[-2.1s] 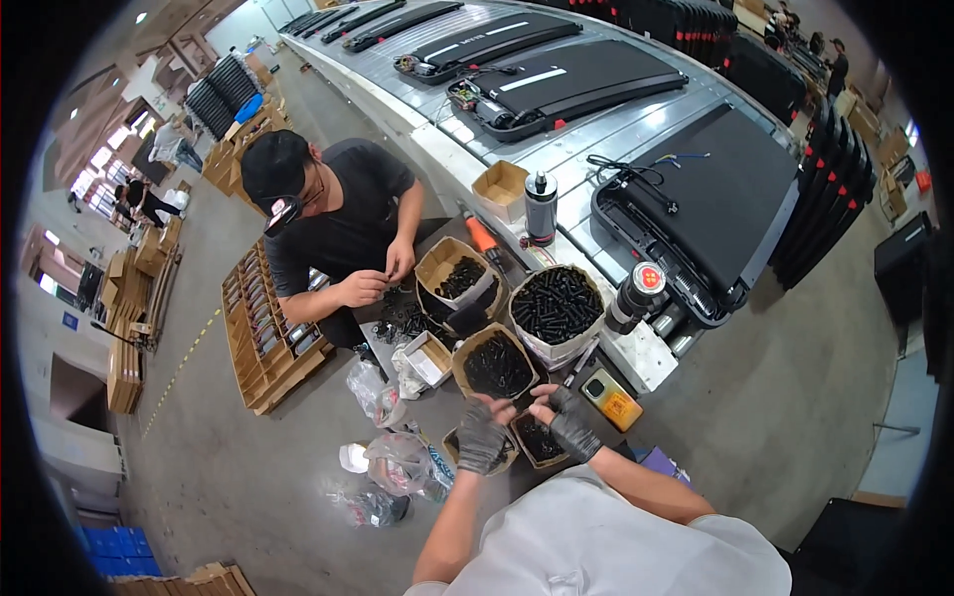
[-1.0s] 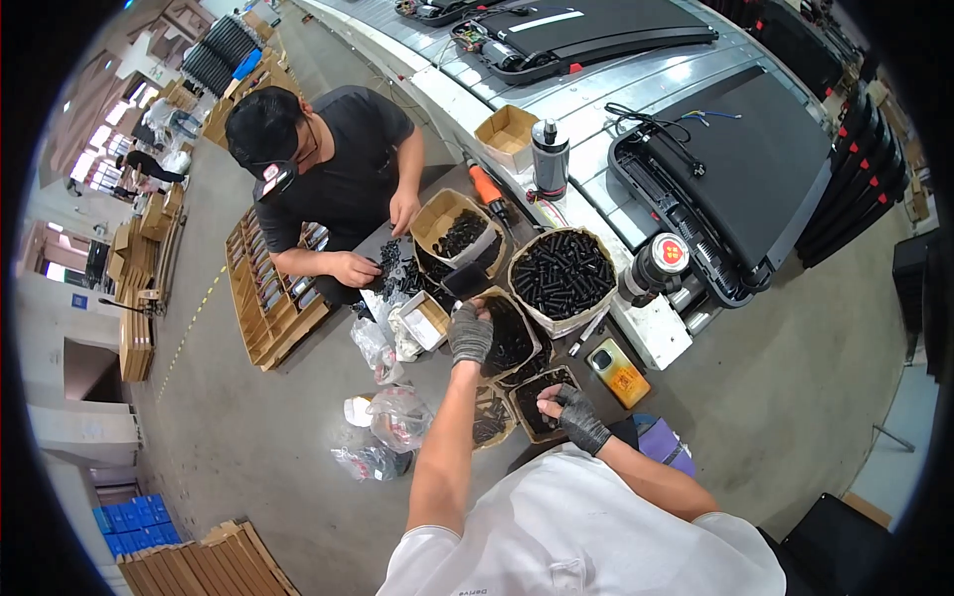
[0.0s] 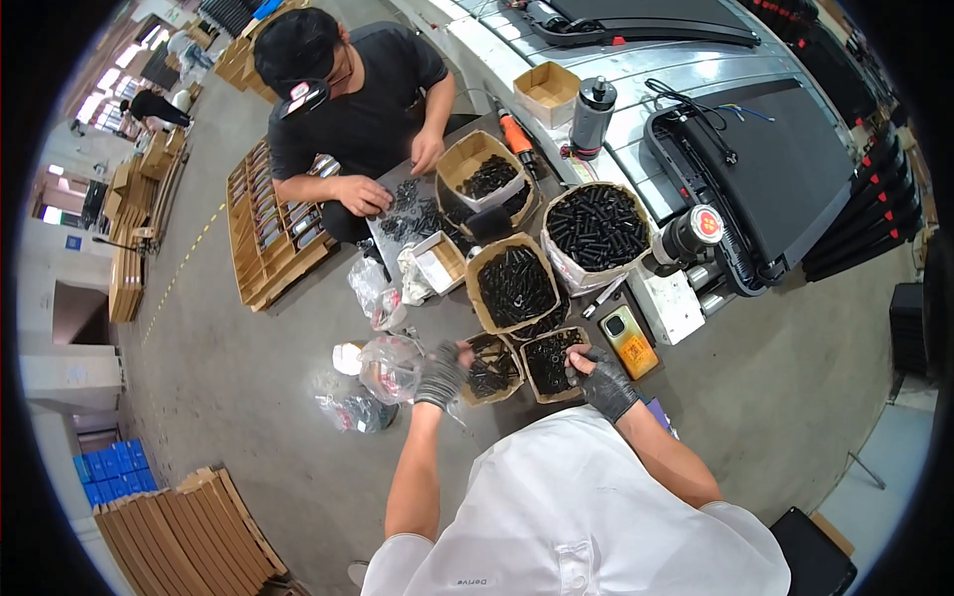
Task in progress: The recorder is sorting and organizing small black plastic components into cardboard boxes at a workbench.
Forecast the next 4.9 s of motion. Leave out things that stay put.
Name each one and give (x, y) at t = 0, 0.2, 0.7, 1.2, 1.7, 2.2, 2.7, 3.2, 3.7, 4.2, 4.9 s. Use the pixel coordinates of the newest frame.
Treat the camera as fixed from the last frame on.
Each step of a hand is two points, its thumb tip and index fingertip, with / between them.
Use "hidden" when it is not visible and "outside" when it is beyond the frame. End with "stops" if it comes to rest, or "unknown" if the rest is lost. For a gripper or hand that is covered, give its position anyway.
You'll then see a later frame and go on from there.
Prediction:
bunch of black bolts: hidden hidden hidden (495, 368) (526, 371) (550, 368) (554, 363) (556, 374) (530, 381) stops
left hand: (467, 349)/(464, 339) (501, 369)/(497, 351) (508, 363)/(503, 348) (502, 371)/(500, 362) (520, 364)/(528, 354) (553, 367)/(556, 356) (553, 361)/(558, 357) (554, 370)/(556, 373) (533, 376)/(537, 371) stops
right hand: (576, 355)/(570, 352) (582, 360)/(575, 354) (589, 378)/(583, 370) (576, 380)/(569, 375) (559, 374)/(553, 373) (562, 374)/(558, 372) (563, 367)/(556, 365) (567, 370)/(563, 376) (587, 368)/(568, 363) (584, 364)/(570, 360) (580, 365)/(568, 360)

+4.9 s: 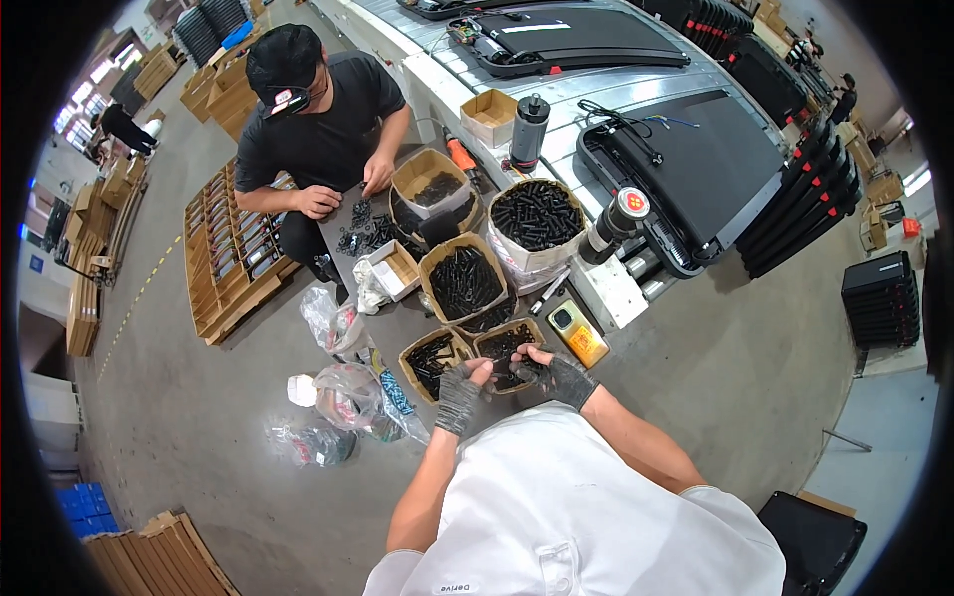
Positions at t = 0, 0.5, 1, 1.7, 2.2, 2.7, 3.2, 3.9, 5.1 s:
bunch of black bolts: (487, 368) (499, 369) (503, 367) (510, 365) (502, 360) (510, 355) (509, 352) (502, 354) (508, 361)
left hand: (489, 363)/(491, 363) (503, 369)/(504, 370) (504, 365)/(505, 366) (505, 366)/(501, 362) (498, 360)/(504, 357) (507, 357)/(510, 349) (501, 351)/(510, 345) (500, 351)/(504, 344) (508, 358)/(515, 359)

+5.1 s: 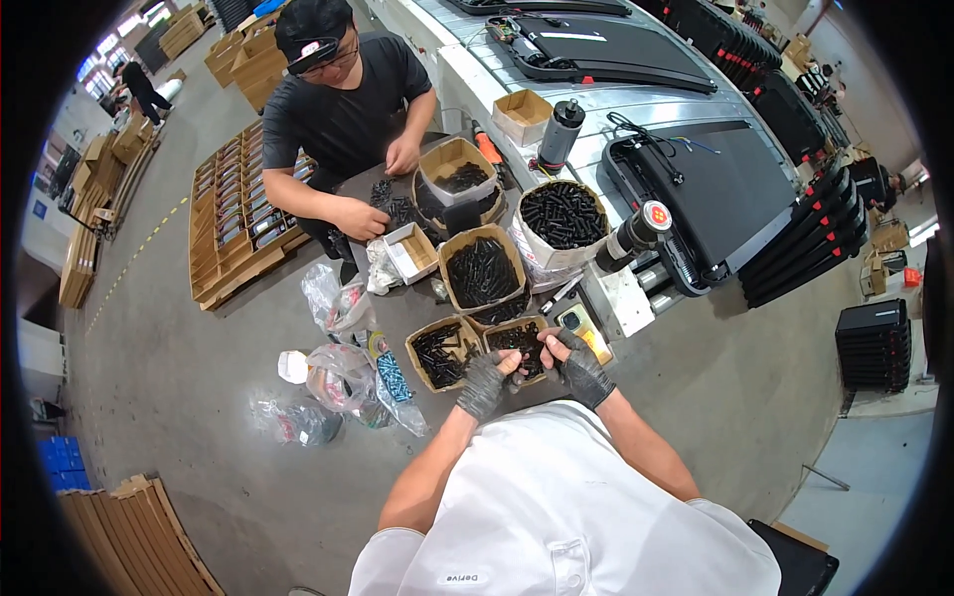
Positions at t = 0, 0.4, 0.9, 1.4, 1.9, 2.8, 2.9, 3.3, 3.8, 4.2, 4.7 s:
bunch of black bolts: (517, 356) (528, 357) (521, 354) (515, 365) (502, 345) (462, 263) (461, 261) (457, 246) hidden hidden hidden
left hand: (519, 353)/(524, 355) (526, 358)/(530, 359) (519, 353)/(524, 351) (522, 375)/(524, 352) (510, 353)/(506, 340) (465, 264)/(465, 257) (462, 263)/(464, 256) (458, 259)/(465, 250) (413, 280)/(413, 272) (445, 364)/(441, 349) (453, 356)/(451, 348)
right hand: (551, 338)/(541, 344) (540, 342)/(536, 348) (533, 351)/(535, 345) (526, 363)/(524, 354) (520, 343)/(511, 352) (514, 319)/(489, 331) (516, 324)/(492, 335) (520, 326)/(498, 335) (534, 337)/(520, 338) (547, 347)/(535, 344) (556, 356)/(544, 354)

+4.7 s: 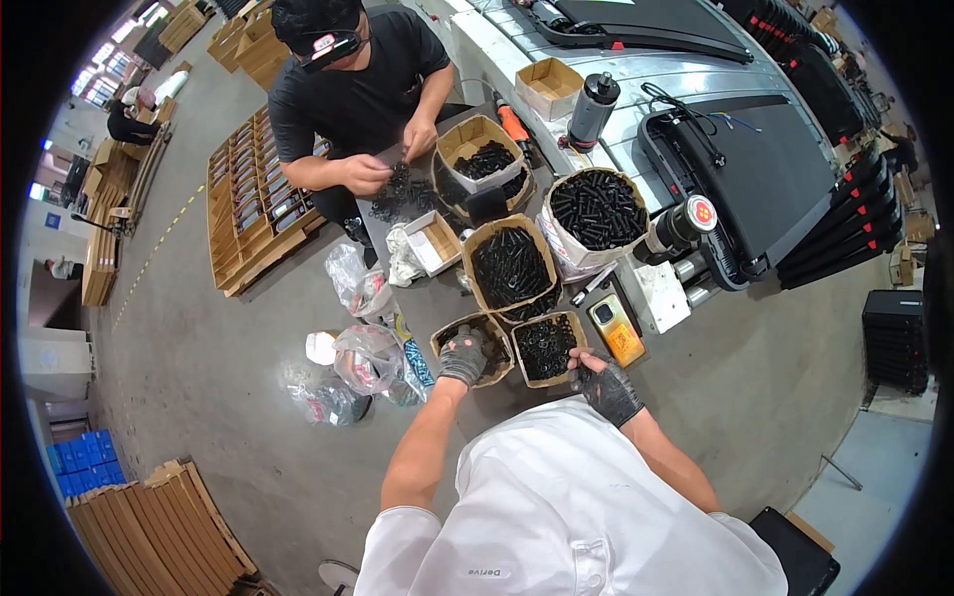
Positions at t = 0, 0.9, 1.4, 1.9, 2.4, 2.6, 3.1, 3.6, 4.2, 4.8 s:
bunch of black bolts: hidden hidden (472, 329) (515, 362) (541, 362) (541, 355) (533, 364) (537, 361) (537, 362) (551, 354)
left hand: (479, 347)/(477, 338) (480, 343)/(480, 336) (484, 344)/(478, 335) (518, 368)/(517, 356) (539, 365)/(540, 356) (539, 358)/(544, 354) (532, 364)/(542, 357) (539, 366)/(540, 362) (536, 365)/(540, 360) (549, 364)/(552, 348)
right hand: (586, 356)/(573, 354) (590, 358)/(576, 351) (577, 359)/(561, 351) (570, 353)/(558, 346) (566, 355)/(553, 355) (561, 353)/(550, 350) (582, 355)/(567, 341) (567, 355)/(562, 353) (557, 358)/(551, 354) (557, 355)/(560, 348)

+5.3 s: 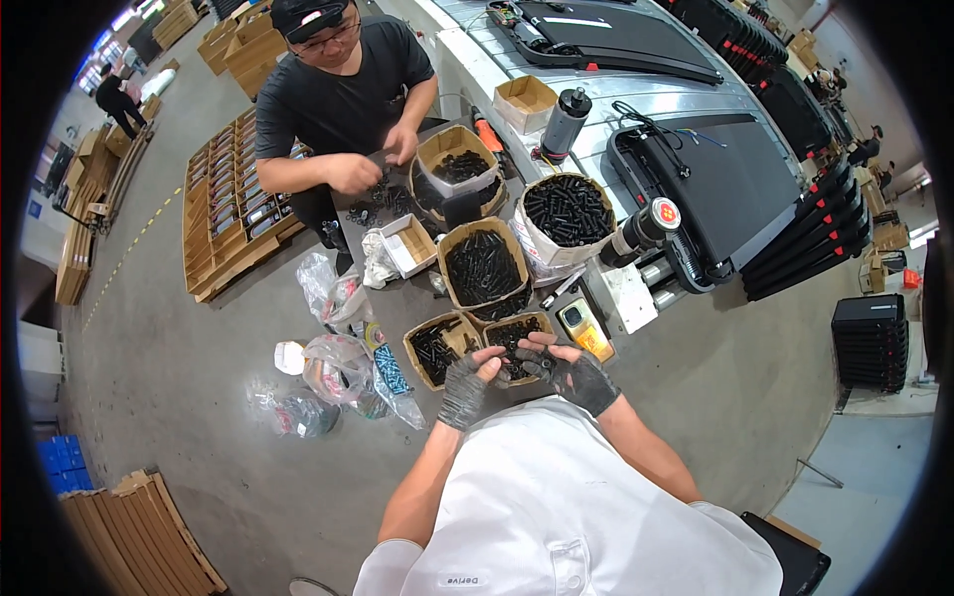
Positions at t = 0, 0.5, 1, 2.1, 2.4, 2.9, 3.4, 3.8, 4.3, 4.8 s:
bunch of black bolts: (498, 359) (488, 361) (458, 377) (505, 351) (512, 347) stops
left hand: (499, 361)/(502, 350) (487, 362)/(487, 354) (462, 377)/(463, 371) (502, 354)/(500, 347) (506, 351)/(504, 347) (509, 349)/(512, 345) stops
right hand: (557, 346)/(533, 338) (551, 366)/(529, 342) (511, 371)/(509, 336) (533, 345)/(523, 342) (526, 347)/(521, 342) (536, 337)/(535, 331) (530, 341)/(528, 340) (526, 353)/(524, 345) (534, 346)/(527, 341) (528, 353)/(526, 344)

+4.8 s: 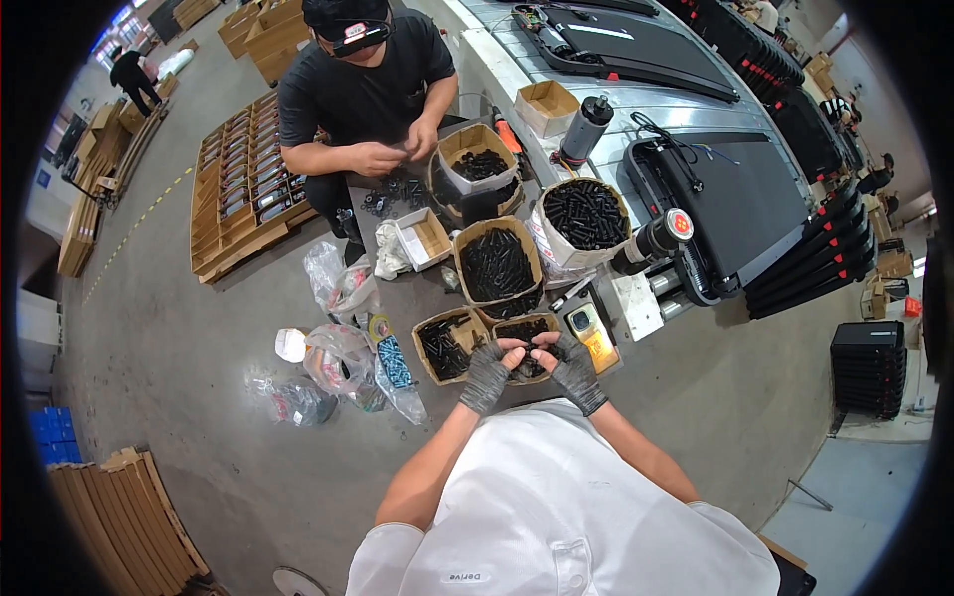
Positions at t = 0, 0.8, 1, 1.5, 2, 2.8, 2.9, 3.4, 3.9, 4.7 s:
bunch of black bolts: (528, 347) (524, 350) (524, 350) (517, 342) (503, 246) (490, 243) (493, 242) (493, 231) hidden hidden
left hand: (522, 350)/(524, 346) (517, 354)/(518, 347) (519, 354)/(521, 344) (515, 351)/(517, 337) (460, 349)/(463, 342) (455, 353)/(458, 347) (456, 356)/(458, 350) (458, 361)/(459, 353) (470, 366)/(466, 347) (468, 340)/(463, 335)
right hand: (538, 352)/(536, 343) (532, 354)/(531, 345) (531, 354)/(529, 345) (524, 340)/(522, 332) (507, 248)/(503, 242) (491, 245)/(489, 237) (492, 244)/(490, 237) (501, 235)/(491, 226) (517, 338)/(515, 331) (532, 371)/(530, 366)

